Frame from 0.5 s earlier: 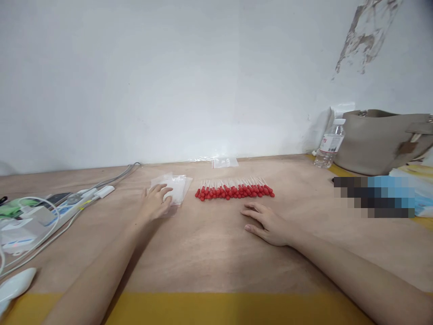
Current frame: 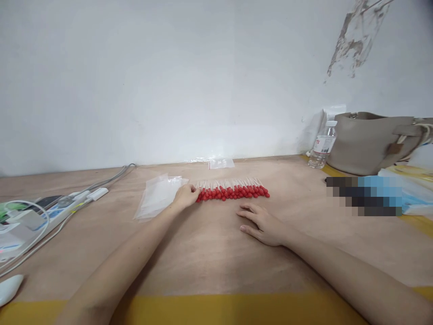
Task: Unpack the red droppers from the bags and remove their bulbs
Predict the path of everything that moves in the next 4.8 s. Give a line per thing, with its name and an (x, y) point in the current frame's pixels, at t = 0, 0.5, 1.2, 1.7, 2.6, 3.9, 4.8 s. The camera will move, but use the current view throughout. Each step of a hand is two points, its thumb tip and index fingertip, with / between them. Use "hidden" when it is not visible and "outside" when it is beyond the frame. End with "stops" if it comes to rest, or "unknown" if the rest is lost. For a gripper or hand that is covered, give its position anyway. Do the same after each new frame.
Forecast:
red dropper bulb: (194, 192) (214, 213) hidden hidden (217, 216) (200, 212) (199, 212)
left hand: (200, 188)/(196, 194) (211, 215)/(211, 214) (223, 218)/(227, 207) (225, 216)/(226, 213) (220, 216)/(219, 219) (205, 213)/(206, 213) (228, 186)/(220, 188)
right hand: (244, 229)/(237, 214) (243, 221)/(242, 196) (230, 215)/(225, 213) (227, 215)/(224, 218) (230, 219)/(227, 220) (226, 220)/(227, 212) (229, 217)/(229, 210)

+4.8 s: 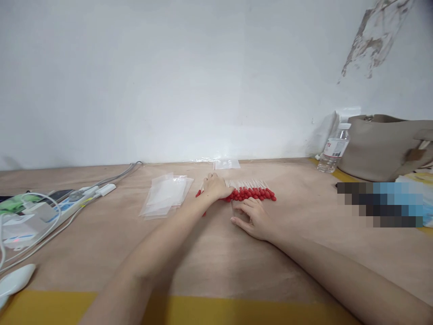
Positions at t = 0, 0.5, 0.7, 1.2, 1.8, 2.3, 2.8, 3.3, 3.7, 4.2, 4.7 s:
red dropper bulb: hidden (222, 186) (222, 209) (224, 215) (225, 220) (224, 223) (223, 226) (197, 197) (193, 203) (196, 206) hidden
clear glass dropper tube: hidden (231, 175) (237, 208) (234, 215) (231, 220) (231, 224) (230, 226) (239, 206) (238, 207) (235, 212) (236, 212)
left hand: (234, 187)/(225, 189) (220, 188)/(218, 190) (220, 212)/(219, 213) (227, 221)/(229, 208) (229, 222)/(225, 222) (226, 226)/(222, 229) (225, 228)/(222, 231) (197, 197)/(200, 199) (195, 205)/(198, 201) (200, 203)/(203, 207) (223, 198)/(222, 192)
right hand: (233, 219)/(234, 212) (244, 205)/(250, 187) (239, 215)/(239, 195) (237, 216)/(234, 216) (234, 222)/(234, 225) (236, 226)/(236, 231) (241, 230)/(230, 226) (248, 209)/(242, 205) (246, 212)/(242, 212) (232, 222)/(236, 215) (238, 217)/(240, 212)

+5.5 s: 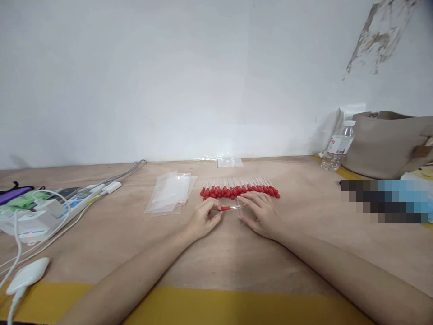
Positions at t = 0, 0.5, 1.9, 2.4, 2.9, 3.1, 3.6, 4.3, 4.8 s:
red dropper bulb: (225, 209) hidden (195, 197) (198, 199) hidden hidden hidden (199, 201) (199, 201)
clear glass dropper tube: (238, 207) (236, 213) (246, 202) (242, 206) stops
red dropper bulb: hidden hidden hidden hidden (217, 190) (216, 188) (221, 205) (230, 217) (229, 223)
clear glass dropper tube: hidden hidden hidden hidden hidden hidden (236, 199) (238, 217) (237, 223)
left hand: (220, 212)/(221, 213) (233, 217)/(234, 213) (195, 198)/(197, 192) (203, 197)/(200, 192) (223, 192)/(221, 188) (221, 189)/(222, 185) (216, 209)/(216, 199) (232, 220)/(232, 218) (231, 225)/(225, 228)
right hand: (241, 215)/(238, 197) (238, 213)/(234, 213) (254, 208)/(251, 208) (241, 214)/(245, 211) (240, 216)/(241, 204) (241, 216)/(243, 205) (244, 214)/(244, 193) (238, 219)/(236, 219) (241, 222)/(242, 223)

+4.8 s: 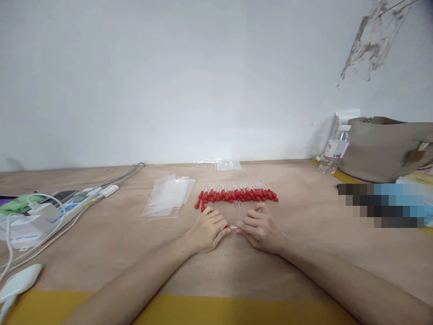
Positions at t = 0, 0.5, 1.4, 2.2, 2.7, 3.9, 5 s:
red dropper bulb: (227, 227) (227, 233) (191, 197) (193, 204) hidden (193, 206) (193, 206)
clear glass dropper tube: (235, 227) (236, 232) (247, 206) (242, 212) stops
red dropper bulb: hidden hidden hidden hidden (203, 195) hidden (226, 232)
clear glass dropper tube: hidden hidden hidden hidden hidden (233, 214) (233, 231)
left hand: (229, 230)/(223, 233) (230, 234)/(222, 239) (192, 198)/(196, 194) (198, 200)/(198, 195) (209, 194)/(204, 197) (231, 222)/(235, 217) (227, 233)/(226, 237)
right hand: (239, 226)/(240, 228) (241, 232)/(238, 231) (254, 207)/(250, 205) (244, 216)/(241, 208) (246, 216)/(239, 206) (237, 225)/(229, 221) (241, 234)/(234, 232)

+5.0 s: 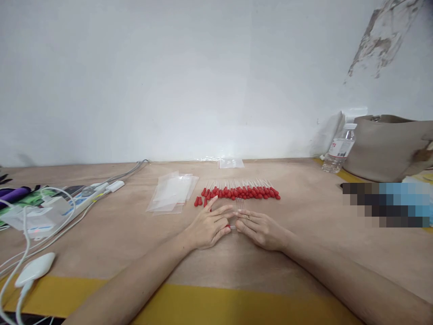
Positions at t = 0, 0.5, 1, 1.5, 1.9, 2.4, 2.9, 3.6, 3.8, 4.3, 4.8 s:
red dropper bulb: (229, 227) (212, 205) (190, 194) (192, 198) (193, 201) stops
clear glass dropper tube: (235, 227) (249, 205) (249, 205) (246, 209) hidden hidden hidden hidden hidden hidden hidden
red dropper bulb: hidden hidden hidden hidden (205, 189) (227, 211) (230, 213) (230, 219) (230, 220) (229, 218) (229, 222)
clear glass dropper tube: hidden hidden hidden hidden hidden (242, 211) (239, 215) (238, 220) (237, 221) (236, 220) (236, 223)
left hand: (230, 229)/(229, 232) (212, 207)/(216, 208) (194, 195)/(194, 192) (202, 191)/(198, 193) (205, 186)/(200, 187) (227, 212)/(223, 213) (233, 218)/(236, 209) (231, 221)/(231, 221) (231, 222)/(232, 222) (230, 219)/(231, 219) (230, 222)/(228, 225)
right hand: (243, 230)/(236, 228) (257, 212)/(249, 206) (256, 206)/(252, 206) (243, 219)/(247, 211) (245, 216)/(246, 208) (246, 216)/(240, 202) (242, 216)/(235, 210) (246, 221)/(237, 219) (246, 222)/(237, 219) (240, 224)/(233, 215) (243, 225)/(236, 224)

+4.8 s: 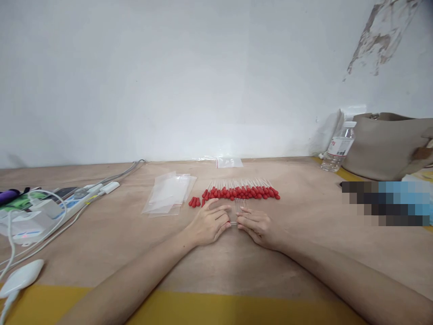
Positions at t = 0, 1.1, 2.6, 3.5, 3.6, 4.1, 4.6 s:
red dropper bulb: (228, 224) (187, 195) (189, 199) (189, 199) (189, 199) hidden hidden
clear glass dropper tube: (235, 225) (253, 204) hidden hidden hidden (247, 212) (247, 212)
red dropper bulb: hidden hidden (229, 214) (230, 220) (230, 222) (191, 194) (190, 198)
clear glass dropper tube: hidden hidden (242, 215) (237, 221) (237, 222) (252, 203) (250, 209)
left hand: (229, 223)/(227, 227) (188, 195)/(189, 188) (227, 217)/(228, 216) (232, 222)/(229, 222) (231, 223)/(228, 223) (195, 192)/(199, 190) (198, 196)/(195, 197)
right hand: (243, 226)/(235, 226) (260, 206)/(257, 207) (243, 219)/(237, 209) (242, 223)/(234, 222) (245, 224)/(235, 224) (257, 206)/(251, 202) (255, 210)/(252, 210)

